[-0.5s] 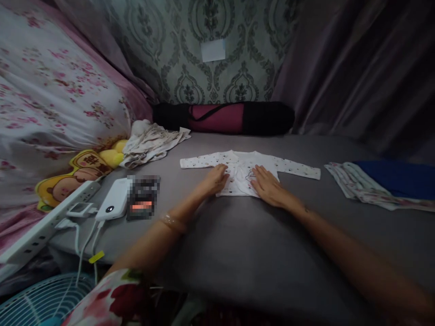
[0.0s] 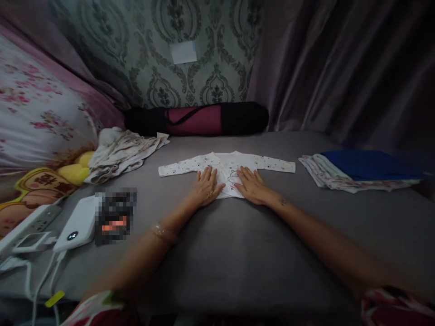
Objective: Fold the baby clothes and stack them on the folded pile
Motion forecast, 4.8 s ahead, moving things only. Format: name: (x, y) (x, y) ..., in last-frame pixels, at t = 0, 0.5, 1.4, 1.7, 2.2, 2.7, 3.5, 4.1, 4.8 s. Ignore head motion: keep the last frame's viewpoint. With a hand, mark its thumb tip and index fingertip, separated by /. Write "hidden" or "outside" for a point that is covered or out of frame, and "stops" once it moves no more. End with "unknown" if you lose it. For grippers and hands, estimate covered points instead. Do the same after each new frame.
left hand: (223, 184)/(216, 170) (222, 187)/(216, 177) (250, 164)/(253, 158) (254, 163)/(252, 156) (262, 167)/(254, 155) (260, 168)/(255, 154) (225, 148)/(226, 153) (221, 156)/(222, 151) unknown
right hand: (235, 184)/(237, 171) (234, 187)/(231, 178) (290, 160)/(288, 162) (291, 147)/(290, 148) (287, 138)/(284, 139) (256, 138)/(253, 140) (241, 143)/(238, 143) (263, 140)/(257, 142) (238, 159)/(244, 153)

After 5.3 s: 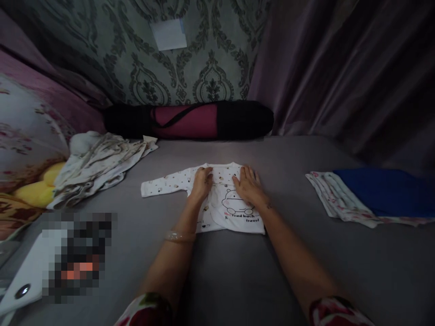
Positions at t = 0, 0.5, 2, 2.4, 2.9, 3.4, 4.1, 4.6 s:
left hand: (210, 175)/(214, 169) (212, 174)/(213, 171) (227, 179)/(220, 169) (227, 179)/(220, 169) (176, 173)/(174, 169) (145, 185)/(141, 189) (142, 171)/(139, 172) (179, 151)/(175, 153)
right hand: (235, 177)/(242, 168) (235, 176)/(242, 167) (240, 179)/(247, 169) (240, 178)/(246, 168) (238, 176)/(243, 169) (232, 178)/(233, 169) (188, 182)/(192, 170) (191, 180)/(192, 173)

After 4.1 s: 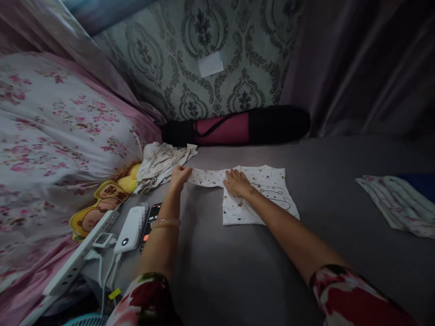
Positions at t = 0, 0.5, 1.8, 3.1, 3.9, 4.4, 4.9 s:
left hand: (190, 171)/(188, 172) (220, 154)/(217, 155) (232, 184)/(233, 172) (245, 178)/(238, 172) (246, 176)/(237, 168) (250, 178)/(244, 171) (249, 175)/(240, 169)
right hand: (224, 181)/(227, 172) (227, 179)/(227, 174) (268, 175)/(267, 169) (254, 181)/(259, 172) (259, 179)/(263, 171) (254, 182)/(255, 173) (265, 176)/(269, 169)

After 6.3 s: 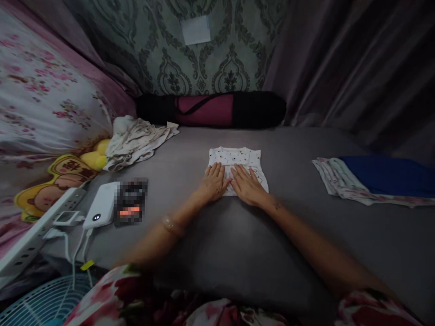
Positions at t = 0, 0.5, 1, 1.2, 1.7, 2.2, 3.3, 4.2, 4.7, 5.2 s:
white patterned baby shirt: (235, 172) (235, 172) (235, 172) (235, 172) (236, 172) (237, 171) (236, 159) (236, 159) (240, 159) (235, 158)
left hand: (230, 179)/(224, 167) (226, 187)/(220, 173) (201, 181)/(199, 182) (204, 188)/(200, 191) (209, 187)/(206, 190) (208, 192)/(210, 183) (214, 151)/(214, 150) (214, 148)/(212, 149) (223, 150)/(222, 149) (235, 158)/(233, 152)
right hand: (233, 181)/(231, 169) (243, 185)/(245, 171) (269, 184)/(268, 184) (266, 191)/(270, 195) (266, 190)/(266, 191) (269, 198)/(261, 190) (260, 153)/(258, 153) (259, 150)/(262, 153) (259, 148)/(256, 150) (237, 159)/(235, 151)

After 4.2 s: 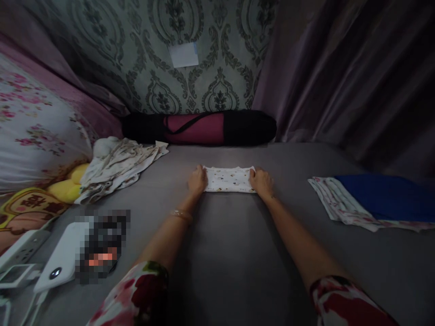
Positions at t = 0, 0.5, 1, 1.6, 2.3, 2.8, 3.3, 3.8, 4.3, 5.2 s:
left hand: (205, 170)/(203, 171) (214, 173)/(213, 172) (227, 181)/(225, 173) (227, 180)/(224, 172) (224, 179)/(209, 171) (216, 176)/(207, 170) (216, 177)/(207, 171) (224, 179)/(217, 170) (210, 166)/(215, 171) (193, 163)/(200, 169)
right hand: (252, 171)/(255, 173) (252, 170)/(249, 171) (229, 183)/(227, 173) (229, 182)/(227, 173) (235, 179)/(240, 171) (241, 177)/(247, 170) (241, 178)/(247, 171) (233, 179)/(235, 170) (229, 177)/(231, 169) (210, 181)/(214, 171)

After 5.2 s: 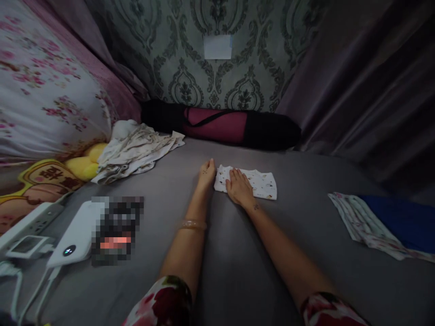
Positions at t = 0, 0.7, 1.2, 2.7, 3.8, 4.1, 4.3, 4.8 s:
white patterned baby shirt: (245, 183) (245, 184) (246, 183) (243, 182) (249, 181) (257, 184) (249, 205) (250, 207)
left hand: (212, 160)/(217, 166) (212, 161)/(217, 168) (215, 160)/(218, 164) (233, 176)/(226, 169) (224, 165)/(225, 163) (222, 177)/(226, 173) (215, 208)/(223, 206) (233, 203)/(238, 193)
right hand: (227, 181)/(231, 171) (220, 177)/(224, 169) (217, 177)/(219, 167) (258, 181)/(261, 175) (280, 176)/(275, 172) (292, 192)/(283, 187) (288, 223)/(274, 219) (259, 213)/(256, 195)

